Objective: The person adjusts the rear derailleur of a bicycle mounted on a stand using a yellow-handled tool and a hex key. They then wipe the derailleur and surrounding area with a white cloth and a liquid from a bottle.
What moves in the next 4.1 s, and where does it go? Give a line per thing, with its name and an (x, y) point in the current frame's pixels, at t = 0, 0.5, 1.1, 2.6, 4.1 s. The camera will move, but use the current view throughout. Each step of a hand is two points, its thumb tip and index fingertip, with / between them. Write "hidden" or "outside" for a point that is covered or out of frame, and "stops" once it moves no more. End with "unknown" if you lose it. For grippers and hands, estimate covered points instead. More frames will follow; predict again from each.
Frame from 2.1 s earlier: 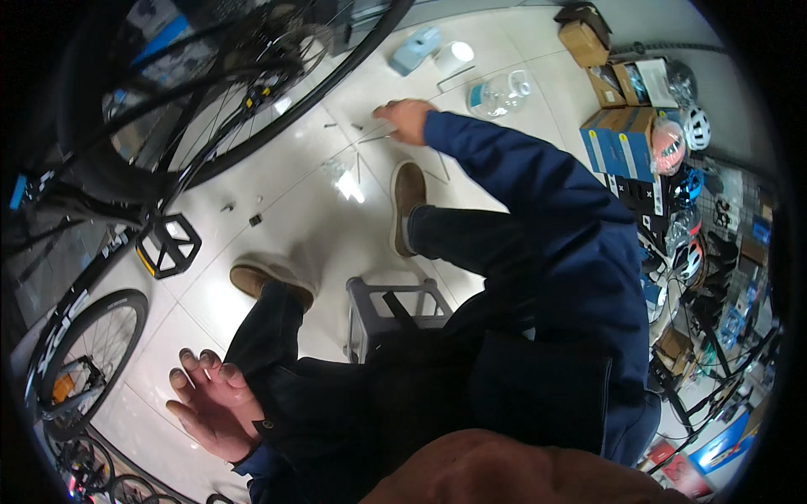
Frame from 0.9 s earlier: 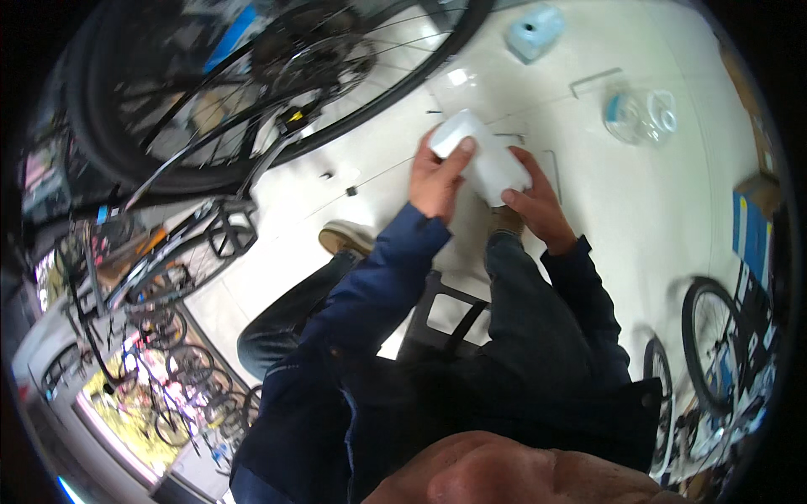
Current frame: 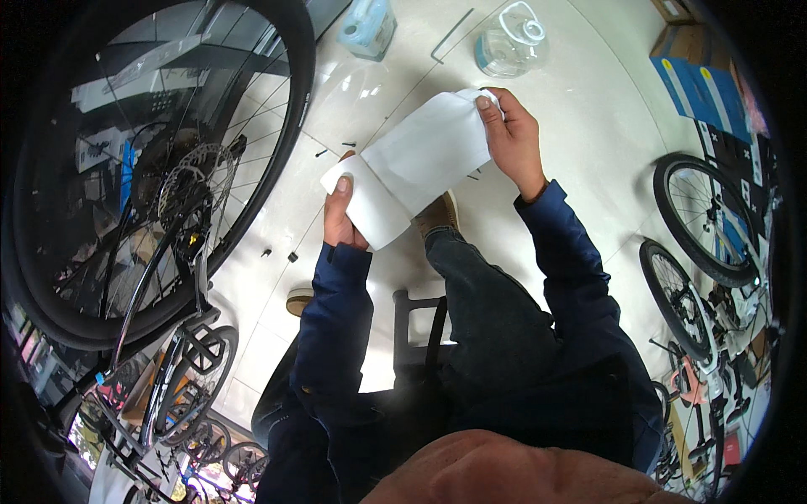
white paper roll: (368, 202) (374, 101) (426, 88) stops
white paper tissue sheet: (435, 145) (542, 114) (537, 20) (486, 106) (422, 141)
clear plastic jug: (509, 44) (509, 44) (509, 44) (416, 145) (371, 173)
left hand: (339, 179)/(351, 157) (396, 108)/(349, 87) (437, 109)/(405, 75) (418, 192)/(376, 115) (369, 214)/(354, 140)
right hand: (481, 101)/(478, 96) (553, 129)/(558, 117) (547, 42)/(550, 24) (517, 83)/(479, 81) (428, 137)/(416, 136)

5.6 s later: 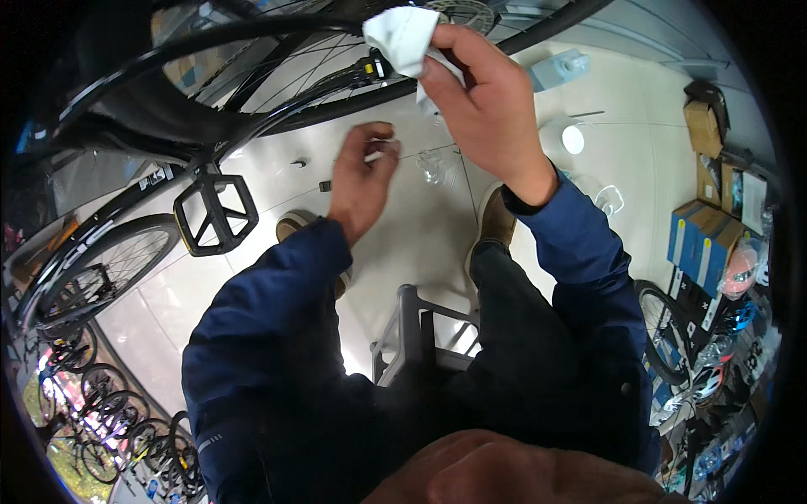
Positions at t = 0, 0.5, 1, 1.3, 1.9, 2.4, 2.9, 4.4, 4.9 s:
white paper tissue sheet: (406, 43) (357, 49) (359, 66) (355, 78) (381, 83) (379, 79) (362, 70) (378, 59) (429, 74)
left hand: (398, 150)/(393, 132) (368, 76)/(389, 80) (370, 75)/(394, 76) (369, 73)/(395, 75) (368, 73)/(393, 75) (368, 71)/(390, 73) (366, 72)/(391, 75) (356, 76)/(389, 79) (342, 84)/(373, 90)
right hand: (423, 72)/(411, 46) (392, 65)/(374, 53) (390, 85)/(372, 75) (378, 76)/(361, 68) (404, 95)/(377, 85) (403, 96)/(391, 87) (394, 102)/(376, 95) (420, 89)/(398, 79) (439, 82)/(441, 64)

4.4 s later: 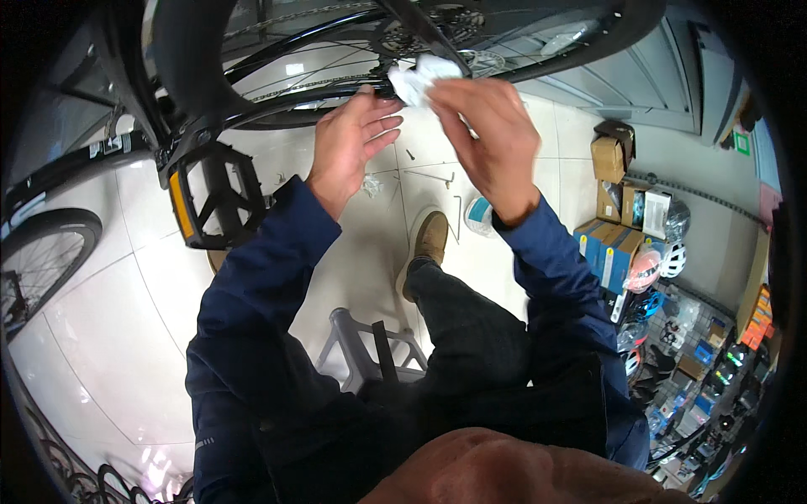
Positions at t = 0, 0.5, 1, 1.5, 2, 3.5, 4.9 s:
white paper tissue sheet: (420, 79) (439, 103) (447, 81) (426, 92) (421, 97) (400, 109) (410, 99)
black brake caliper with yellow insert: (385, 91) (393, 94) (409, 87) (403, 87) (392, 86) (394, 83) (387, 92)
left hand: (367, 87)/(387, 98) (345, 92)/(368, 105) (379, 118)/(370, 86) (373, 106)/(382, 72) (356, 104)/(355, 81) (358, 105)/(354, 85) (352, 105)/(353, 92)
right hand: (443, 115)/(438, 103) (446, 112)/(451, 97) (446, 99)/(448, 89) (421, 114)/(432, 101) (422, 115)/(432, 102) (402, 115)/(395, 100) (427, 109)/(428, 93)

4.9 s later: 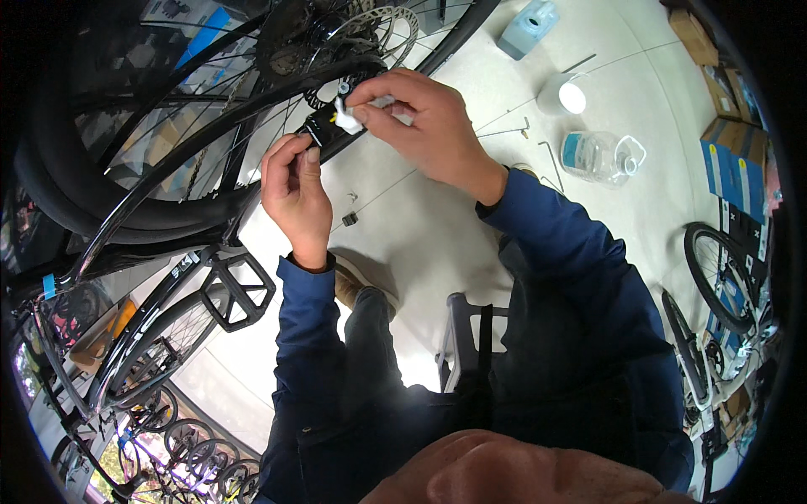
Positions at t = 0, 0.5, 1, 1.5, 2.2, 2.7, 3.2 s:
white paper tissue sheet: (349, 115) (341, 102) (313, 134) (317, 135) (322, 136) (349, 165) (346, 132)
black brake caliper with yellow insert: (325, 125) (332, 132) (341, 143) hidden hidden (322, 120) (328, 115)
left hand: (314, 150)/(306, 140) (317, 158)/(319, 152) (328, 159)/(329, 153) (335, 151)/(330, 142) (345, 152)/(334, 138) (373, 164)/(358, 146) (341, 134)/(340, 126)
right hand: (376, 110)/(365, 93) (356, 109)/(344, 97) (346, 124)/(330, 118) (332, 132)/(332, 126) (340, 135)/(326, 135) (374, 163)/(342, 161) (367, 114)/(366, 85)

